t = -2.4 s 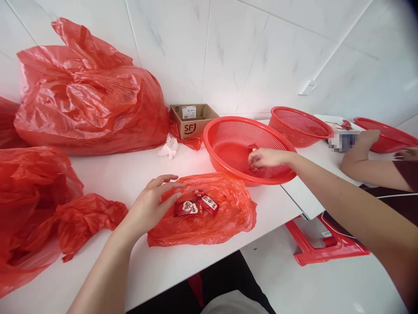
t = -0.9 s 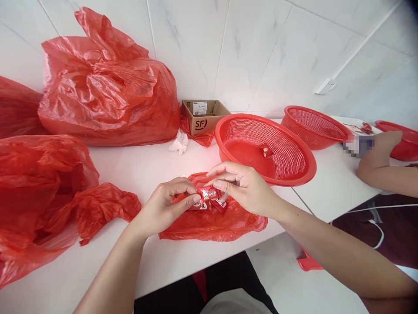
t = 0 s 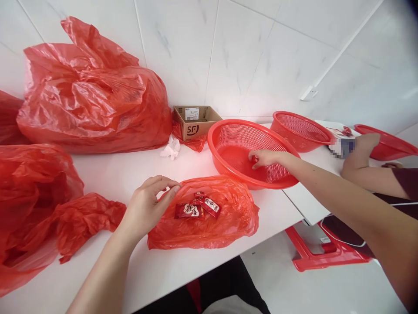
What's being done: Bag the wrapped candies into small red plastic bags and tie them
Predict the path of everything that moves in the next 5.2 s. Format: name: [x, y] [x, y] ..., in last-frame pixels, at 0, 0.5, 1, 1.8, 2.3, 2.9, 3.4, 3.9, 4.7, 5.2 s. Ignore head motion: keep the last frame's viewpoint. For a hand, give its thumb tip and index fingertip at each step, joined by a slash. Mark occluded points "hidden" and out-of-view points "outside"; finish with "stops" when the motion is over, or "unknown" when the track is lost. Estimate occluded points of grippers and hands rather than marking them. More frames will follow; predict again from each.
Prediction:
red candy with gold emblem: [253, 160] [216, 177] [196, 196] [208, 204] stops
red and silver wrapped candy: hidden hidden hidden hidden hidden [223, 157] [195, 198] [194, 195] [179, 209] [179, 209]
left hand: [179, 188]/[180, 189] [185, 194]/[188, 192] [193, 209]/[194, 210] [180, 191]/[183, 190] [180, 191]/[183, 189] [183, 193]/[186, 190] [186, 199]/[183, 207] [182, 197]/[181, 206] [170, 182]/[174, 180] [177, 187]/[181, 184]
right hand: [254, 169]/[251, 162] [225, 185]/[209, 163] [208, 199]/[215, 197] [258, 181]/[259, 178] unknown

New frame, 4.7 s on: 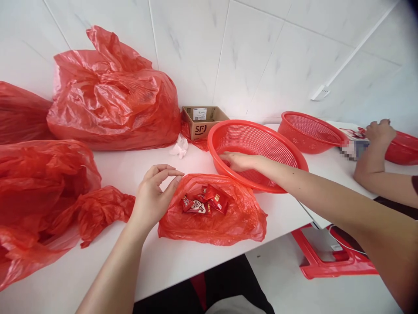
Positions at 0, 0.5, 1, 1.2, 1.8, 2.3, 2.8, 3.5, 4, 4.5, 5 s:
small red plastic bag: [212, 210] [212, 210] [212, 210] [212, 210] [212, 210] [212, 210] [212, 210] [212, 210] [217, 215] [244, 192] [244, 191]
red plastic colander basket: [257, 155] [257, 155] [257, 155] [257, 155] [257, 155] [257, 155] [257, 155] [272, 154] [282, 146] stops
red candy with gold lettering: [224, 159] [223, 157] [202, 188] [201, 187] hidden hidden hidden hidden hidden hidden hidden
orange-red candy with yellow print: hidden hidden hidden hidden [236, 170] [225, 171] [199, 205] [199, 205] [199, 205] hidden hidden
left hand: [180, 178]/[183, 176] [187, 182]/[191, 180] [197, 197]/[196, 206] [196, 196]/[195, 206] [183, 184]/[183, 188] [191, 186]/[190, 188] [185, 186]/[184, 178] [187, 185]/[182, 175] [175, 209]/[174, 206] [114, 81]/[86, 36] unknown
right hand: [218, 159]/[216, 161] [224, 160]/[218, 157] [206, 192]/[204, 190] [216, 178]/[208, 172] [241, 180]/[237, 179] [226, 166]/[227, 169] [248, 183]/[243, 172] [270, 179]/[261, 171] [249, 209]/[243, 194] [323, 108]/[318, 96] [313, 95]/[320, 92]

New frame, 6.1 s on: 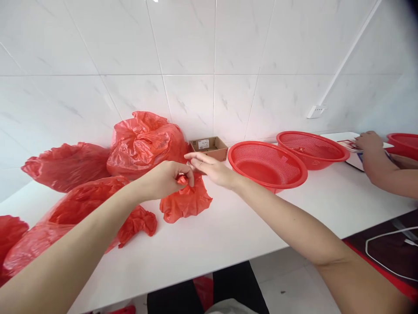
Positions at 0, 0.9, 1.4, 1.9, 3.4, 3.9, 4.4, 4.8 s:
small red plastic bag: [186, 199] [209, 188] [201, 204] [205, 198] hidden hidden hidden hidden
small red plastic bag: [138, 223] [138, 223] [138, 223] [138, 223] [138, 223] [138, 223] [138, 223] [152, 187]
left hand: [182, 184]/[192, 186] [188, 165]/[200, 173] [200, 174]/[200, 183] [199, 187]/[195, 185] unknown
right hand: [192, 160]/[184, 158] [202, 154]/[204, 163] [201, 168]/[203, 167] [203, 187]/[201, 183] [220, 220]/[219, 222] [217, 222]/[218, 223] [217, 221]/[218, 223] [217, 217]/[217, 220]

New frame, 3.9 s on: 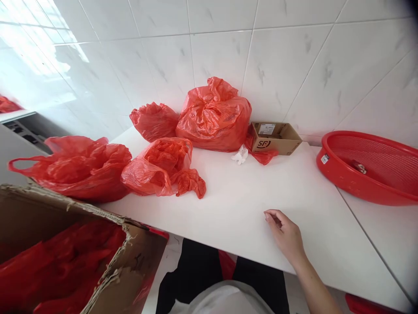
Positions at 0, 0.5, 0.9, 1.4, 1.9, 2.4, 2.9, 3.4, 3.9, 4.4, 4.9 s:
small red plastic bag: [190, 182] [190, 182] [211, 156] [253, 209] [250, 205] [245, 200] [235, 198] [248, 203] [243, 198] [268, 203] [245, 205]
right hand: [267, 216]/[265, 217] [267, 215]/[265, 216] [270, 211]/[266, 214] [275, 207]/[274, 212] [272, 209]/[268, 215] [275, 215]/[274, 205] [273, 218]/[270, 211] [272, 227]/[260, 223] [287, 238]/[275, 237] [257, 207]/[246, 200] [272, 228]/[257, 214]

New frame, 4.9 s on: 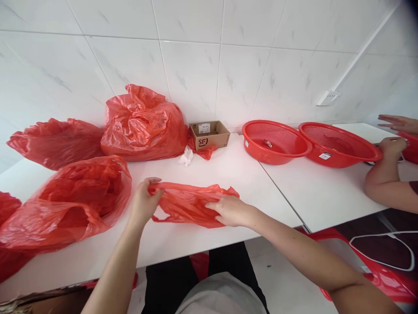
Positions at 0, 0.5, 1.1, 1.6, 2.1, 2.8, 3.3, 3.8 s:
small red plastic bag: [194, 204] [215, 208] [214, 197] [220, 217] [217, 223] [212, 214] stops
red plastic colander basket: [276, 142] [276, 142] [276, 140] [262, 154] [249, 160] stops
dark red wrapped candy: hidden hidden hidden hidden hidden [222, 183] [199, 201] [199, 201]
dark red wrapped candy: hidden hidden hidden hidden hidden hidden [233, 175] [240, 165]
left hand: [159, 189]/[158, 181] [196, 219]/[199, 214] [190, 209]/[192, 202] [190, 218]/[197, 209] [184, 219]/[186, 211] [184, 218]/[181, 201] stops
right hand: [218, 215]/[207, 208] [210, 201]/[201, 191] [246, 154]/[245, 146] [235, 168]/[233, 157] unknown

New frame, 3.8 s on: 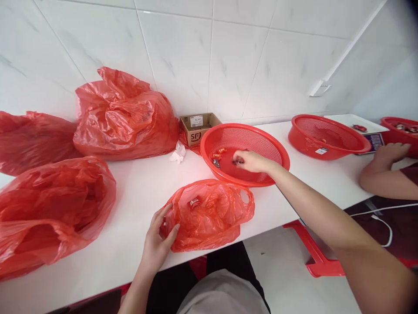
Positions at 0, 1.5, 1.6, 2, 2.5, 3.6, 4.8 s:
dark red wrapped candy: [237, 161] [204, 216] stops
dark candy with white lettering: hidden [252, 178] [244, 171] [210, 194] [195, 222] stops
dark brown wrapped candy: [216, 163] [216, 163] [216, 163] [217, 163] [217, 162] [185, 204] [185, 204]
orange-red wrapped candy: [216, 156] [216, 156] [216, 156] hidden hidden hidden [186, 223]
right hand: [237, 167]/[232, 165] [244, 180]/[244, 177] [244, 175]/[241, 173] [221, 172]/[213, 168] [212, 169]/[213, 168] unknown

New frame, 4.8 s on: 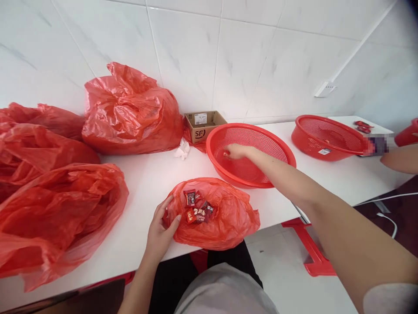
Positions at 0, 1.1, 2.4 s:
orange-red wrapped candy: [227, 154] [201, 203] [201, 203]
red and white wrapped candy: hidden [247, 155] [204, 209]
left hand: [180, 214]/[173, 196] [180, 214]/[173, 196] [163, 214]/[157, 202]
right hand: [225, 157]/[223, 156] [247, 158]/[242, 155] [244, 184]/[244, 172]

